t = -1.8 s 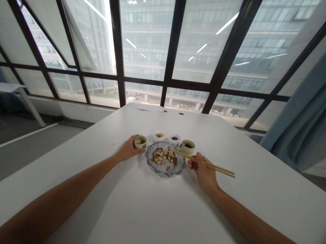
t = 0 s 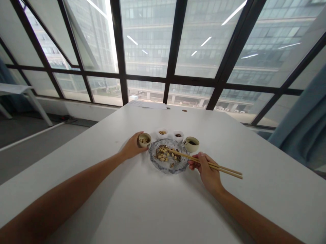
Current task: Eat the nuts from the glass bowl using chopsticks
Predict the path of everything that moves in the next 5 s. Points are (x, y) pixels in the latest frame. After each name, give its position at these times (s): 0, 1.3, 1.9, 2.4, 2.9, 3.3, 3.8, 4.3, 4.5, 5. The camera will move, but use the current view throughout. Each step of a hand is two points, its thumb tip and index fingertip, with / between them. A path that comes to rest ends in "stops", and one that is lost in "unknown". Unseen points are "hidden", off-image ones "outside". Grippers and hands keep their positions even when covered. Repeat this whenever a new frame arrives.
wooden chopsticks: (205, 163) (219, 150) (216, 143) (202, 154) (201, 159) (203, 160) (207, 159) (208, 158) (207, 158) (200, 160)
left hand: (148, 147)/(144, 133) (181, 140)/(182, 124) (180, 139)/(178, 126) (149, 135)/(146, 128) (150, 142)/(142, 131) (150, 143)/(142, 131) (148, 145)/(142, 133) stops
right hand: (199, 153)/(193, 158) (213, 139)/(206, 143) (202, 133)/(198, 144) (191, 147)/(189, 154) (188, 151)/(190, 160) (190, 151)/(192, 162) (203, 148)/(199, 156) (205, 147)/(200, 155) (204, 147)/(200, 155) (198, 150)/(194, 159)

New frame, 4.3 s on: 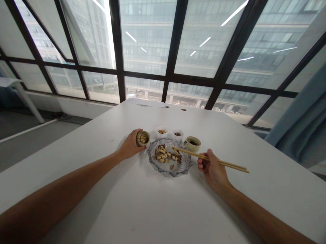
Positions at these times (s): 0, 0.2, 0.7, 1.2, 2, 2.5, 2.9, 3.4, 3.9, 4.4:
wooden chopsticks: (210, 159) (210, 159) (203, 162) (208, 159) (209, 157) (189, 133) (197, 143) (196, 152) (205, 159) (208, 161)
green ceramic cup of pale nuts: (143, 139) (143, 139) (143, 138) (141, 137) (138, 134) (138, 134) (138, 134) (138, 134) (142, 136) (142, 138)
left hand: (144, 147)/(142, 131) (145, 146)/(143, 131) (145, 146)/(142, 131) (146, 142)/(138, 131) (165, 134)/(160, 122) (163, 137)/(163, 122) (162, 133)/(159, 123) (145, 135)/(140, 128) (148, 143)/(142, 132) (148, 143)/(143, 132)
right hand: (207, 147)/(202, 156) (207, 148)/(201, 156) (200, 151)/(195, 160) (206, 148)/(200, 156) (210, 145)/(202, 153) (184, 124)/(180, 132) (185, 134)/(183, 145) (179, 145)/(183, 155) (204, 150)/(198, 158) (205, 150)/(197, 156)

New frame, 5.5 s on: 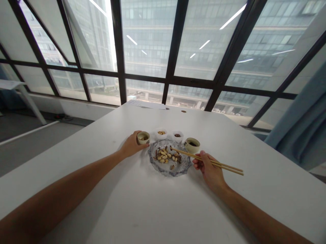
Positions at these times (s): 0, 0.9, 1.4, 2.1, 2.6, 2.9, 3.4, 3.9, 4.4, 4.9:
wooden chopsticks: (207, 161) (221, 151) (211, 149) (206, 153) (224, 149) (208, 146) (214, 148) (210, 151) (209, 151) (205, 153)
left hand: (148, 145)/(143, 133) (178, 139)/(174, 127) (179, 141)/(178, 127) (152, 132)/(150, 128) (148, 136)/(142, 128) (150, 138)/(143, 129) stops
right hand: (201, 151)/(196, 156) (218, 141)/(209, 146) (203, 140)/(199, 145) (190, 147)/(193, 159) (203, 139)/(200, 149) (201, 139)/(197, 141) (199, 142)/(200, 154) (189, 148)/(192, 158) stops

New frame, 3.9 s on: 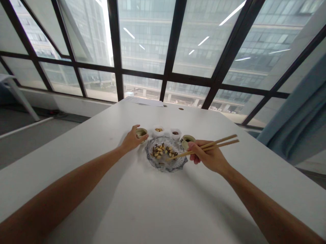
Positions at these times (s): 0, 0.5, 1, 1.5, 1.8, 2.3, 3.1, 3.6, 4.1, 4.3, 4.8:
wooden chopsticks: (205, 148) (204, 148) (200, 150) (204, 146) (200, 146) (198, 150) (213, 144) (235, 136) (230, 138) (227, 140) (203, 145)
left hand: (147, 135)/(140, 126) (147, 135)/(140, 126) (148, 135)/(140, 126) (147, 136)/(140, 126) (148, 138)/(142, 129) (146, 141)/(143, 128) (152, 130)/(145, 123) (187, 147)/(185, 135) (187, 150)/(188, 137) (187, 148)/(186, 137) (159, 127)/(158, 123)
right hand: (185, 144)/(188, 155) (187, 142)/(188, 154) (185, 143)/(188, 156) (191, 138)/(190, 148) (196, 137)/(192, 145) (197, 140)/(192, 147) (210, 133)/(201, 140) (235, 124)/(226, 133) (229, 128)/(221, 137) (221, 131)/(213, 139) (194, 137)/(189, 144)

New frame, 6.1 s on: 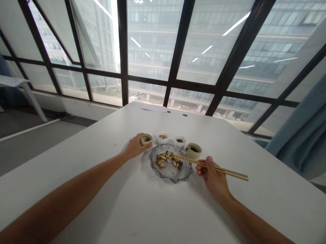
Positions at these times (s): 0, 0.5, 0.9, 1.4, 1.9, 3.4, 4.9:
wooden chopsticks: (210, 167) (210, 167) (211, 168) (211, 166) (221, 159) (247, 155) (211, 157)
left hand: (151, 145)/(146, 136) (151, 145)/(145, 135) (151, 147)/(146, 134) (151, 142)/(144, 134) (168, 138)/(164, 128) (190, 146)/(189, 136) (153, 145)/(147, 133)
right hand: (208, 157)/(199, 162) (210, 158)/(200, 162) (208, 157)/(199, 162) (210, 157)/(200, 161) (221, 150)/(209, 154) (234, 142)/(222, 151) (202, 148)/(197, 155)

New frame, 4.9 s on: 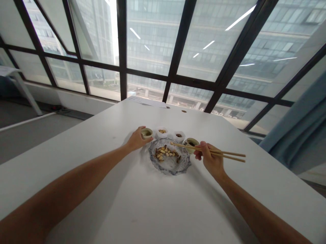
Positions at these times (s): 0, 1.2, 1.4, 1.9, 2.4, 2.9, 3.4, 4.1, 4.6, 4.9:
wooden chopsticks: (209, 150) (183, 134) (179, 133) (191, 149) (194, 148) (205, 158) (205, 158) (210, 159) (216, 152) (222, 151)
left hand: (152, 139)/(146, 128) (151, 141)/(149, 128) (151, 142)/(150, 128) (152, 140)/(148, 128) (152, 139)/(148, 127) (152, 138)/(146, 127) (151, 137)/(144, 127) (164, 132)/(161, 123) (166, 133)/(164, 123) (178, 139)/(178, 128)
right hand: (200, 142)/(195, 149) (175, 126)/(171, 134) (171, 128)/(169, 134) (180, 141)/(179, 150) (186, 139)/(183, 147) (204, 149)/(197, 155) (207, 148)/(198, 153) (206, 148)/(197, 153) (216, 143)/(205, 147) (221, 142)/(210, 146)

